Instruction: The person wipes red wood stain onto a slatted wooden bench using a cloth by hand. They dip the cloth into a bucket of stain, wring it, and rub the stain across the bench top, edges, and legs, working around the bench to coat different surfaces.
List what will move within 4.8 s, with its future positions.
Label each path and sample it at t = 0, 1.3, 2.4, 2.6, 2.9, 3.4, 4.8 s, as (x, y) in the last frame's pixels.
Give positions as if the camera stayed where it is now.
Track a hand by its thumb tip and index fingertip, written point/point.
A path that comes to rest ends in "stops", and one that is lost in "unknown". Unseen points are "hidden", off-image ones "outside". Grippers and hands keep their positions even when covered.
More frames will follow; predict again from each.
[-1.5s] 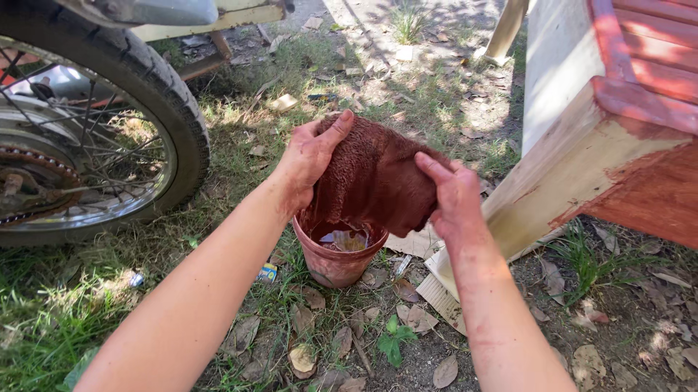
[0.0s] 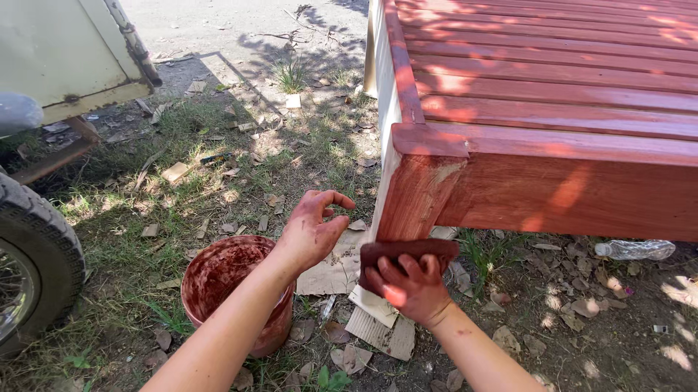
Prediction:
red-brown stained cloth: (406, 259) (419, 225) (409, 168) (397, 238) (396, 312) (421, 222) (390, 315)
left hand: (344, 220)/(346, 207) (340, 220)/(351, 206) (335, 221)/(343, 207) (327, 221)/(334, 210) (326, 222)/(333, 210) (332, 221)/(339, 210) (336, 233)/(341, 225)
right hand: (383, 284)/(370, 271) (397, 237)/(422, 212) (401, 190)/(415, 158) (387, 247)/(378, 226) (374, 325)/(359, 308) (398, 226)/(409, 199) (374, 315)/(364, 302)

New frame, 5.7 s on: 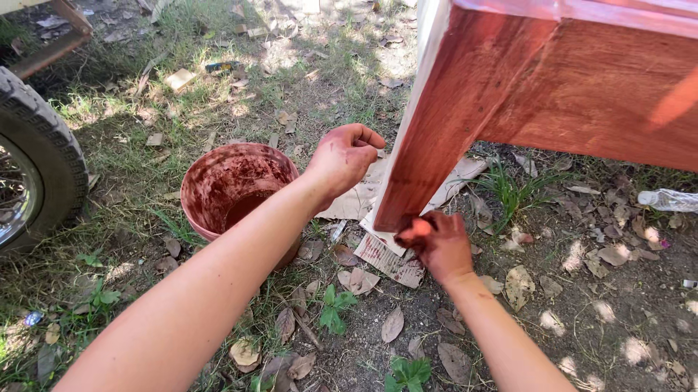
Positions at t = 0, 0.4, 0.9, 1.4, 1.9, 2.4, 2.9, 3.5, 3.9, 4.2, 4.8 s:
red-brown stained cloth: (420, 231) (400, 246) (465, 186) (415, 189) (407, 191) (422, 193) (393, 260) (394, 252) (415, 257) (414, 206) (483, 93)
left hand: (372, 153)/(379, 146) (364, 151)/(372, 142) (394, 145)/(379, 118) (386, 164)/(377, 100) (371, 178)/(371, 132) (371, 180)/(376, 121) (368, 183)/(375, 123) (368, 183)/(373, 114) (369, 180)/(368, 107) (360, 174)/(368, 104) (354, 164)/(353, 98)
right hand: (410, 240)/(407, 233) (399, 238)/(394, 235) (464, 178)/(473, 163) (423, 174)/(418, 154) (411, 205)/(410, 177) (420, 211)/(430, 169) (396, 238)/(390, 216) (399, 232)/(400, 213) (416, 246)/(410, 230) (428, 201)/(431, 177) (451, 154)/(482, 80)

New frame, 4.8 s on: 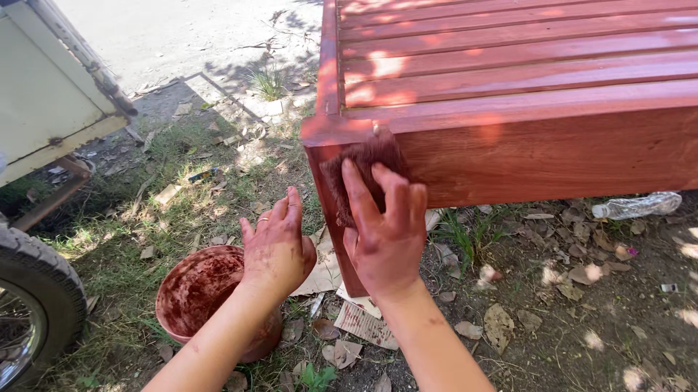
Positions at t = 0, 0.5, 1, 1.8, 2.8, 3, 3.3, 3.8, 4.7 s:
red-brown stained cloth: (363, 174) (376, 276) (354, 175) (343, 281) (319, 181) (315, 171) (329, 153) (320, 102) (321, 191)
left hand: (301, 241)/(289, 188) (284, 220)/(274, 163) (265, 212)/(255, 160) (343, 260)/(318, 274) (334, 191)/(330, 178) (323, 170)/(329, 166) (362, 175)/(311, 135) (334, 96)/(309, 61) (330, 175)/(323, 156)
right hand: (359, 222)/(353, 168) (371, 288)/(366, 249) (342, 204)/(324, 187) (346, 266)/(338, 240) (334, 67)/(326, 50) (342, 70)/(319, 38) (337, 50)/(339, 22) (336, 49)/(317, 21) (388, 76)/(360, 55)

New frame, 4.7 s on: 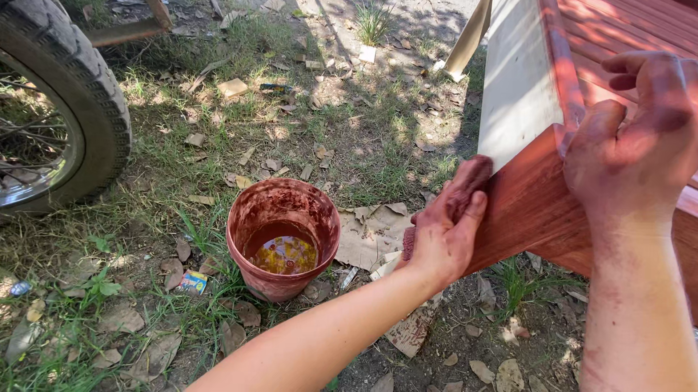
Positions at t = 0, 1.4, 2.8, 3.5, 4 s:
red-brown stained cloth: (453, 201) (405, 231) (400, 248) (619, 113) (506, 185)
left hand: (483, 196)/(469, 167) (421, 230)/(402, 211) (400, 244)/(399, 236) (568, 176)/(624, 90) (485, 231)/(525, 210)
right hand: (627, 138)/(612, 97) (596, 127)/(591, 111) (595, 123)/(577, 107) outside (647, 256)/(634, 227)

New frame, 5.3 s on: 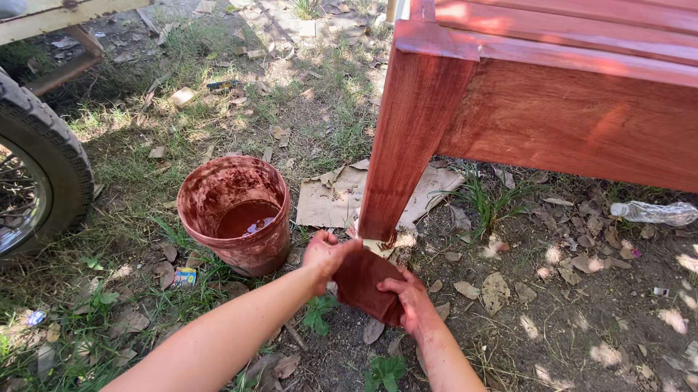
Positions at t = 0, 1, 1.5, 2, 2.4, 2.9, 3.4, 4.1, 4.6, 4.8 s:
red-brown stained cloth: (369, 283) (377, 265) (384, 239) (409, 127) (507, 77) (493, 160) (412, 201) (414, 232) (400, 195) (400, 212)
left hand: (362, 242)/(339, 243) (359, 234)/(347, 242) (362, 203)/(359, 217) (363, 89)/(378, 98) (423, 41)/(448, 37) (351, 145)/(355, 135) (365, 164)/(371, 155) (350, 178)/(350, 161) (330, 191)/(330, 170) (324, 196)/(324, 175)
right hand: (378, 283)/(382, 261) (391, 243)/(395, 239) (410, 212)/(422, 214) (467, 78)/(486, 89) (577, 161)/(518, 42) (467, 168)/(496, 141) (406, 202)/(424, 190) (411, 225)/(427, 208) (389, 209)/(403, 186) (387, 225)/(401, 197)

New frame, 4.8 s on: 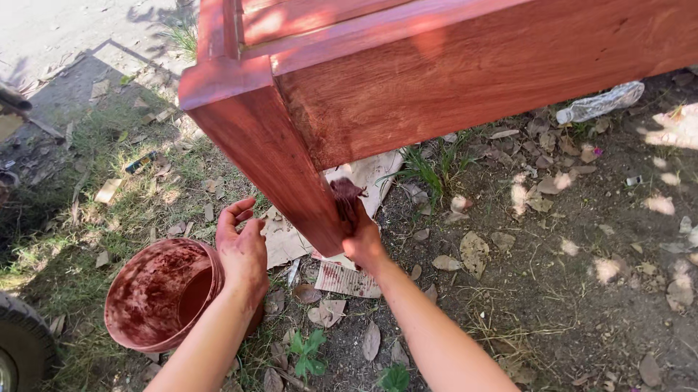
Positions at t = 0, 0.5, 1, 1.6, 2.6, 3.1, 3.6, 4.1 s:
red-brown stained cloth: (347, 203) (360, 236) (380, 172) (590, 10) (319, 127) (433, 122) (447, 118) (330, 147)
left hand: (259, 224)/(251, 203) (269, 215)/(262, 196) (247, 200)/(239, 179) (301, 194)/(293, 158) (239, 208)/(225, 175) (272, 204)/(267, 171) (267, 198)/(257, 165) (273, 197)/(263, 158)
right hand: (340, 220)/(342, 187) (355, 244)/(349, 214) (363, 197)/(371, 166) (574, 9)/outside (304, 161)/(321, 118) (440, 134)/(463, 117) (418, 137)/(450, 107) (317, 170)/(321, 126)

